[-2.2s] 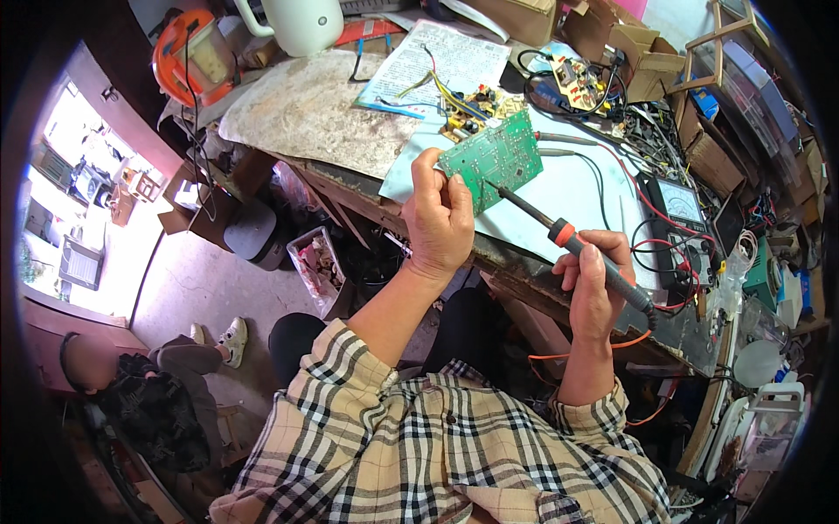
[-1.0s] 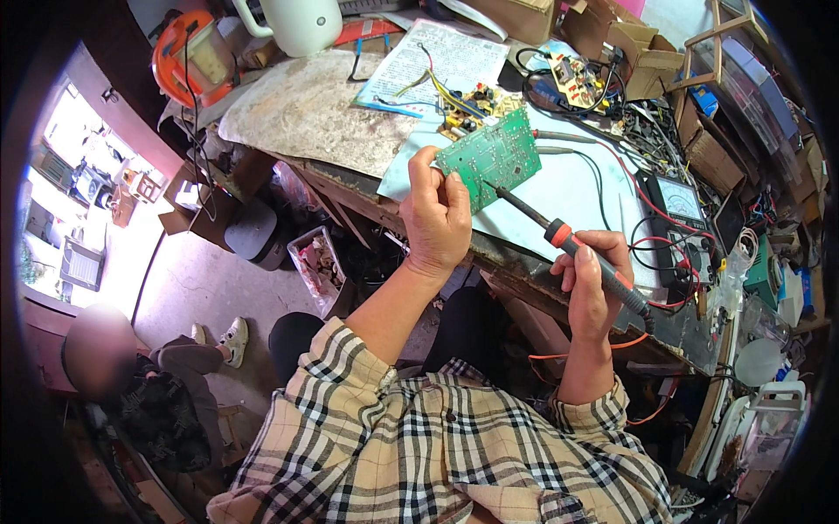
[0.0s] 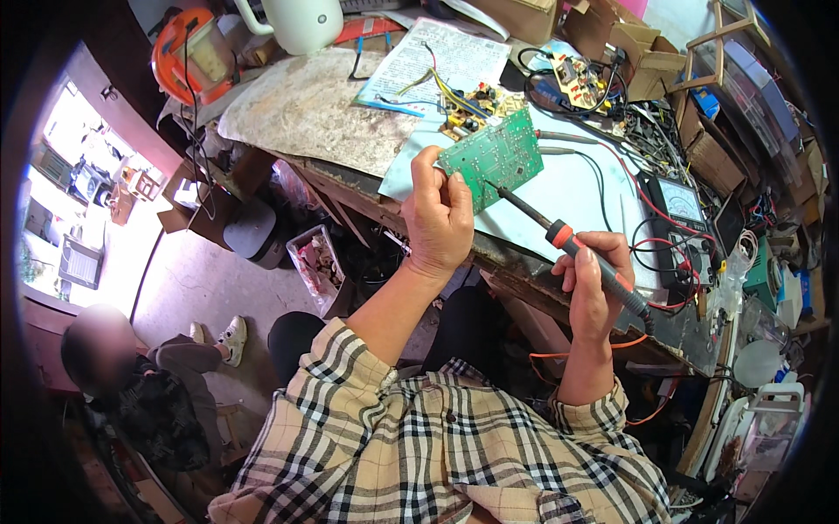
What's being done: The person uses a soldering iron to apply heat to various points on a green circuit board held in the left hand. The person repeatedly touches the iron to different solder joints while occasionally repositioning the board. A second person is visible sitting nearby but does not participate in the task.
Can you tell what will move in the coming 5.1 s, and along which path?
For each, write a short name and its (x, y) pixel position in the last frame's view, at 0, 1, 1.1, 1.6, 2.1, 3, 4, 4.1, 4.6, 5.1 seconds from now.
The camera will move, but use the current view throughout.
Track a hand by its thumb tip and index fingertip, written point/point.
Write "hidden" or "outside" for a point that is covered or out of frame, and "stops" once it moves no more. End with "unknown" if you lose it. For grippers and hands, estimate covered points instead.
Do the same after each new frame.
green circuit board with tan component side: (492, 159) (492, 158) (492, 158) (491, 159) (491, 159) (491, 158) (514, 173) (516, 197) (518, 210) (511, 206)
soldering iron with gray and orange handle: (565, 238) (565, 237) (565, 237) (563, 239) (560, 242) hidden (633, 275) (638, 291) (618, 293) (611, 258)
left hand: (456, 177)/(441, 150) (456, 177)/(441, 150) (456, 177)/(441, 150) (457, 177)/(441, 150) (457, 177)/(441, 149) (455, 177)/(439, 150) (473, 209)/(495, 192) (479, 235)/(501, 222) (480, 234)/(485, 222) (483, 210)/(486, 207)

